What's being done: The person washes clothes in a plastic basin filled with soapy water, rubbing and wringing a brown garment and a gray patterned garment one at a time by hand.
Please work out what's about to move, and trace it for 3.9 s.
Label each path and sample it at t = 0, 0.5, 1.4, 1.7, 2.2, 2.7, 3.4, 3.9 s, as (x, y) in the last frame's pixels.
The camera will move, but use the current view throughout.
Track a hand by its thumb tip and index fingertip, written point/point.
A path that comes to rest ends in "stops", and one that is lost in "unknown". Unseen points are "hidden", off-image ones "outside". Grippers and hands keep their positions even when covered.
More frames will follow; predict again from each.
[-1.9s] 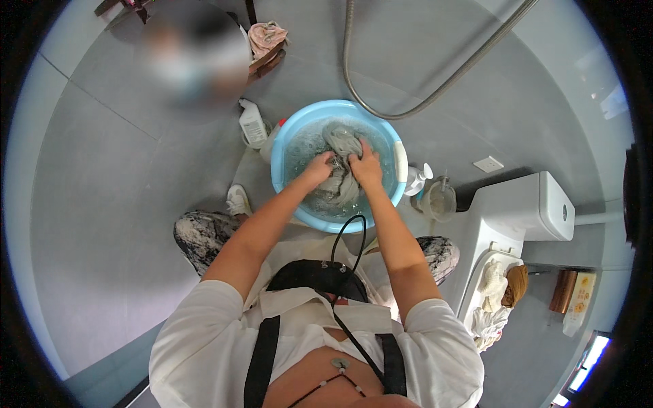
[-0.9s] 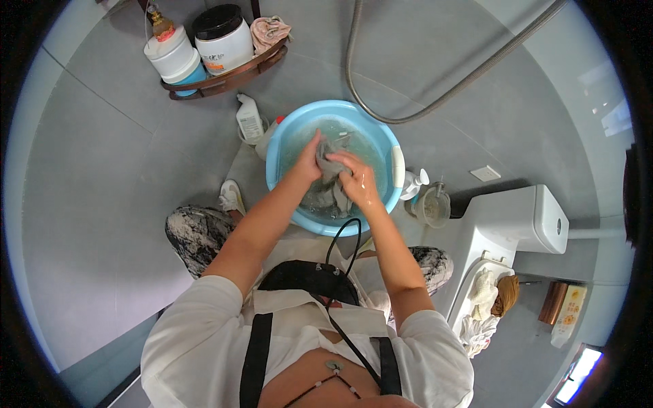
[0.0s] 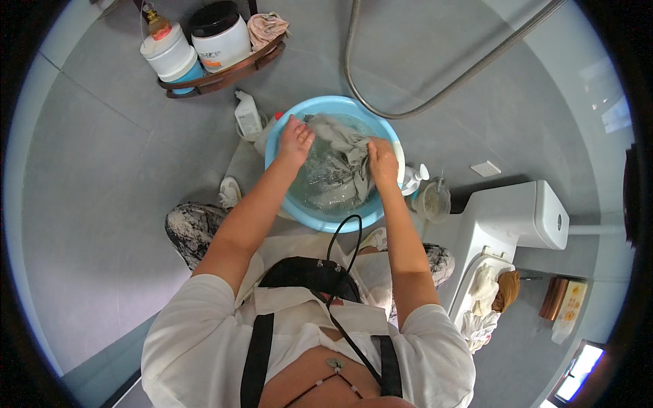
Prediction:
gray garment with black lettering: (342, 161) (338, 169) (337, 161) (339, 176) (336, 165) (335, 174) (334, 164) (343, 170)
left hand: (293, 118)/(303, 118) (312, 142)/(325, 148) (325, 115)/(342, 117) (335, 130)/(342, 131) (323, 150)/(315, 125) (319, 162)/(322, 140) (326, 117)/(344, 122) (336, 135)/(344, 139)
right hand: (369, 145)/(370, 137) (351, 173)/(351, 168) (343, 152)/(351, 133) (344, 146)/(348, 145) (350, 160)/(363, 137) (345, 175)/(352, 163) (331, 171)/(332, 146) (355, 137)/(358, 138)

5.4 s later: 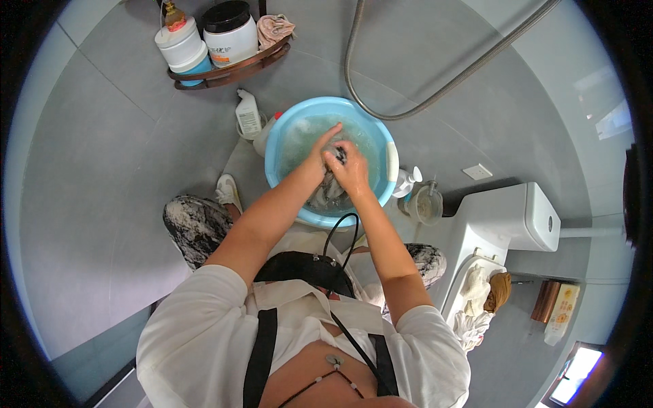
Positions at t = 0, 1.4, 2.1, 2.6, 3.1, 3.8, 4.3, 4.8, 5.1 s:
gray garment with black lettering: (333, 178) (358, 99) (357, 111) (343, 167) (340, 163) (345, 147) (372, 136) (351, 149) (344, 163)
left hand: (336, 130)/(346, 131) (307, 147)/(313, 128) (298, 121)/(311, 124) (315, 167)/(321, 142) (306, 178)/(316, 168) (308, 113)/(311, 108) (306, 94)/(325, 96) (325, 157)/(335, 162) (332, 185)/(332, 168)
right hand: (326, 155)/(335, 144) (449, 59)/(429, 46) (430, 92)/(415, 78) (368, 175)/(379, 147) (332, 203)/(336, 168) (380, 143)/(378, 137) (423, 100)/(402, 90) (375, 106)/(360, 102) (357, 143)/(361, 130)

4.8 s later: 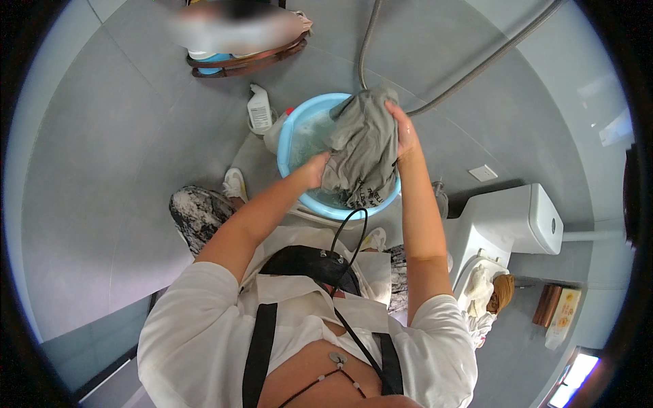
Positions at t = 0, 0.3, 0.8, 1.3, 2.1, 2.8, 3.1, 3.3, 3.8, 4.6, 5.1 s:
gray garment with black lettering: (363, 146) (355, 160) (349, 172) (364, 153) (348, 164) (348, 153) (338, 167) (337, 173) (342, 162) stops
left hand: (336, 154)/(345, 160) (342, 181)/(342, 165) (339, 170)/(338, 161) (334, 115)/(346, 124) (342, 133)/(353, 137) (323, 119)/(316, 111) (324, 147)/(315, 137) (318, 147)/(310, 141) (338, 121)/(343, 121) (330, 112)/(326, 121) (346, 136)/(335, 107)
right hand: (389, 104)/(374, 100) (368, 141)/(372, 129) (357, 158)/(365, 154) (387, 124)/(381, 107) (348, 143)/(358, 141) (364, 143)/(381, 125) (344, 160)/(359, 135) (349, 164)/(357, 144) (354, 158)/(354, 139) (378, 145)/(378, 141) (376, 151)/(380, 127)

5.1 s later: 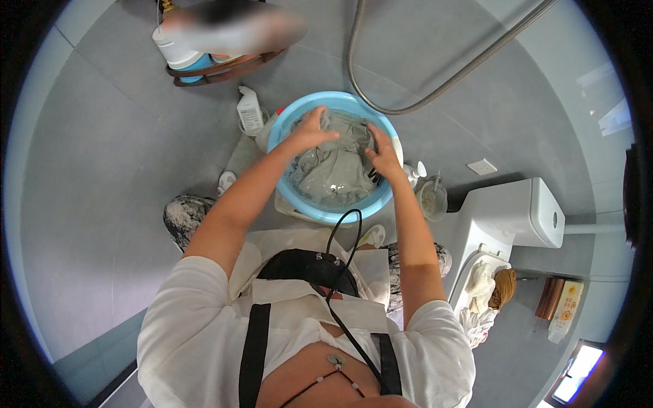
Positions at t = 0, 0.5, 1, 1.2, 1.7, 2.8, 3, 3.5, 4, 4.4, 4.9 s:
gray garment with black lettering: (336, 161) (334, 181) (330, 164) (327, 155) (333, 146) (334, 159) (336, 145) (323, 156) (334, 157) (335, 164) (333, 165)
left hand: (338, 135)/(325, 105) (330, 166)/(324, 142) (321, 139)/(320, 128) (318, 122)/(322, 116) (296, 110)/(300, 106) (320, 143)/(320, 139) (315, 118)/(326, 120) (331, 115)/(346, 121) (317, 121)/(319, 126) (325, 165)/(325, 138) (318, 152)/(320, 144)
right hand: (369, 148)/(373, 124) (348, 163)/(348, 138) (353, 161)/(361, 139) (355, 169)/(358, 159) (387, 129)/(386, 127) (365, 148)/(363, 143) (364, 133)/(360, 125) (317, 151)/(327, 145) (360, 137)/(370, 136) (342, 169)/(350, 147) (350, 158)/(352, 153)

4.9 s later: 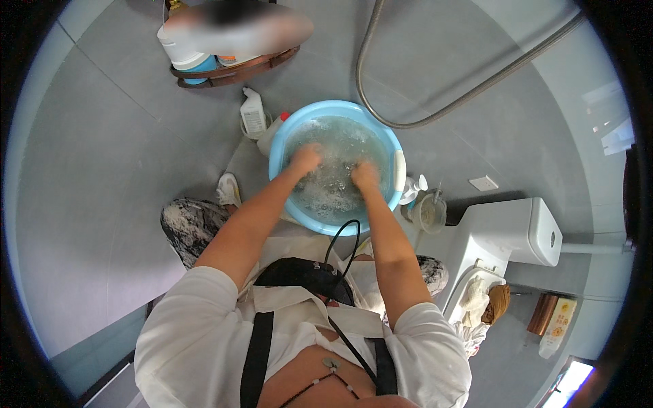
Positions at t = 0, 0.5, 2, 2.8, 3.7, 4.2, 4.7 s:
gray garment with black lettering: (335, 173) (332, 145) (336, 161) (388, 109) (373, 131) (347, 172) (341, 165)
left hand: (320, 160)/(322, 151) (330, 115)/(344, 119) (308, 102)/(318, 103) (319, 172)/(321, 134) (326, 153)/(325, 163) (322, 138)/(328, 135) (351, 184)/(360, 158)
right hand: (352, 167)/(355, 161) (323, 157)/(333, 143) (350, 138)/(355, 123) (475, 62)/(458, 46) (409, 119)/(397, 108) (371, 170)/(368, 164) (371, 133)/(357, 147)

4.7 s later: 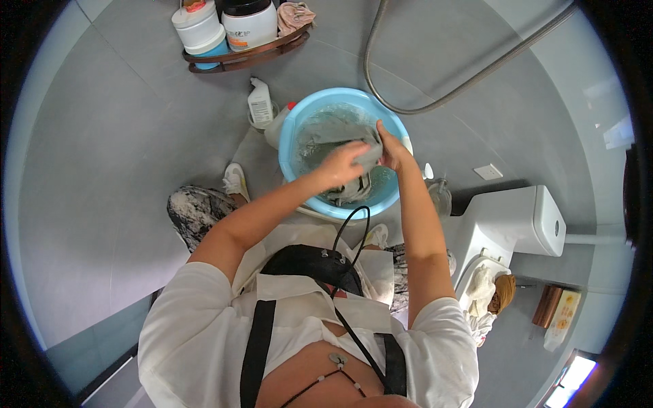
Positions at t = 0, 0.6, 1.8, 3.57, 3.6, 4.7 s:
gray garment with black lettering: (347, 151) (340, 160) (336, 159) (343, 161) (343, 161) (344, 154)
left hand: (358, 169)/(366, 143) (327, 137)/(329, 134) (331, 116)/(345, 117) (313, 124)/(319, 124) (316, 123)/(324, 124) (308, 120)/(313, 123)
right hand: (376, 120)/(362, 134) (347, 161)/(361, 143) (336, 153)/(338, 141) (356, 159)/(358, 150) (355, 157)/(357, 146) (363, 137)/(372, 130)

